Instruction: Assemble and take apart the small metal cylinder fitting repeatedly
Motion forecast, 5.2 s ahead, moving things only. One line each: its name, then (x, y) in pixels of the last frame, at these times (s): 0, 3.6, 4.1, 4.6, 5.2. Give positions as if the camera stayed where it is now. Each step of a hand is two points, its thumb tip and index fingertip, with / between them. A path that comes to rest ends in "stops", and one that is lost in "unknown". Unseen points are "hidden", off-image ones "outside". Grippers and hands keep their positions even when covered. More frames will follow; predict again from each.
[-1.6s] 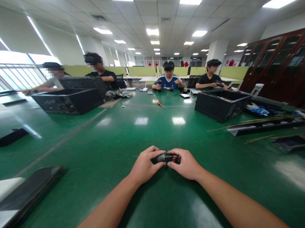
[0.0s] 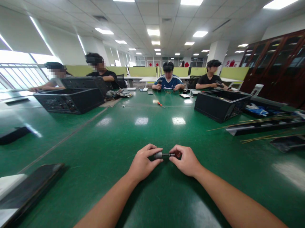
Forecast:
small metal cylinder fitting with shaft: (159, 155) hidden (98, 179) (158, 151) (161, 154)
small metal coil spring: (172, 155) hidden (95, 172) (165, 151) (170, 154)
right hand: (171, 158)/(169, 156) (166, 167)/(161, 168) (166, 167)/(159, 163) (169, 163)/(167, 146) (167, 159)/(167, 155)

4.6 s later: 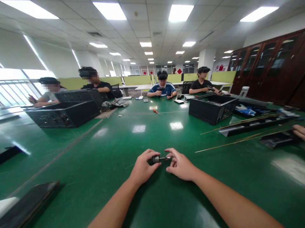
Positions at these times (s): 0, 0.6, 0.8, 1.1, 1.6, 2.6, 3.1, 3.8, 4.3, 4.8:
small metal cylinder fitting with shaft: (156, 159) (158, 162) (159, 161) (158, 161) (156, 159) (154, 156) (152, 155) (139, 154) (119, 175) (71, 227)
small metal coil spring: (163, 158) (168, 161) (169, 160) (170, 160) (170, 158) (172, 155) (173, 155) (167, 156) (165, 167) (163, 182)
left hand: (160, 162)/(161, 155) (161, 165)/(163, 160) (162, 165)/(162, 159) (161, 164)/(161, 158) (160, 163)/(160, 156) (157, 159)/(157, 153) (157, 157)/(155, 151) (143, 157)/(140, 150) unknown
right hand: (167, 170)/(165, 152) (165, 166)/(165, 162) (166, 163)/(165, 162) (167, 164)/(167, 160) (168, 161)/(168, 159) (169, 157)/(168, 156) (169, 156)/(169, 156) (166, 160)/(167, 159) (164, 160)/(165, 162) (164, 180)/(160, 182)

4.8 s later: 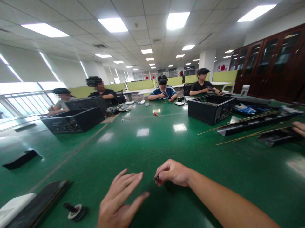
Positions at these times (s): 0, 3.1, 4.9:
small metal cylinder fitting with shaft: (75, 212) (109, 175) (152, 162)
small metal coil spring: (157, 179) (105, 171) (160, 162)
left hand: (139, 197)/(139, 181) (115, 178)/(113, 170) (154, 168)/(157, 160)
right hand: (158, 177)/(155, 179) (172, 143)/(175, 116) unknown

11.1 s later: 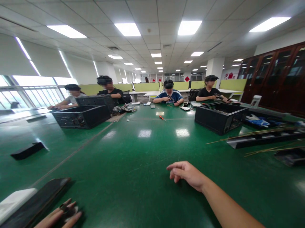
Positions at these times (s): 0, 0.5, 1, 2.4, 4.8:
small metal cylinder fitting with shaft: hidden (133, 147) (158, 168) (159, 168) (158, 166)
small metal coil spring: hidden (133, 142) (165, 168) (168, 168) (187, 146)
right hand: (171, 171)/(167, 171) (172, 167)/(169, 163) (171, 181)/(168, 165) (171, 172)/(170, 170) (182, 153)/(180, 151)

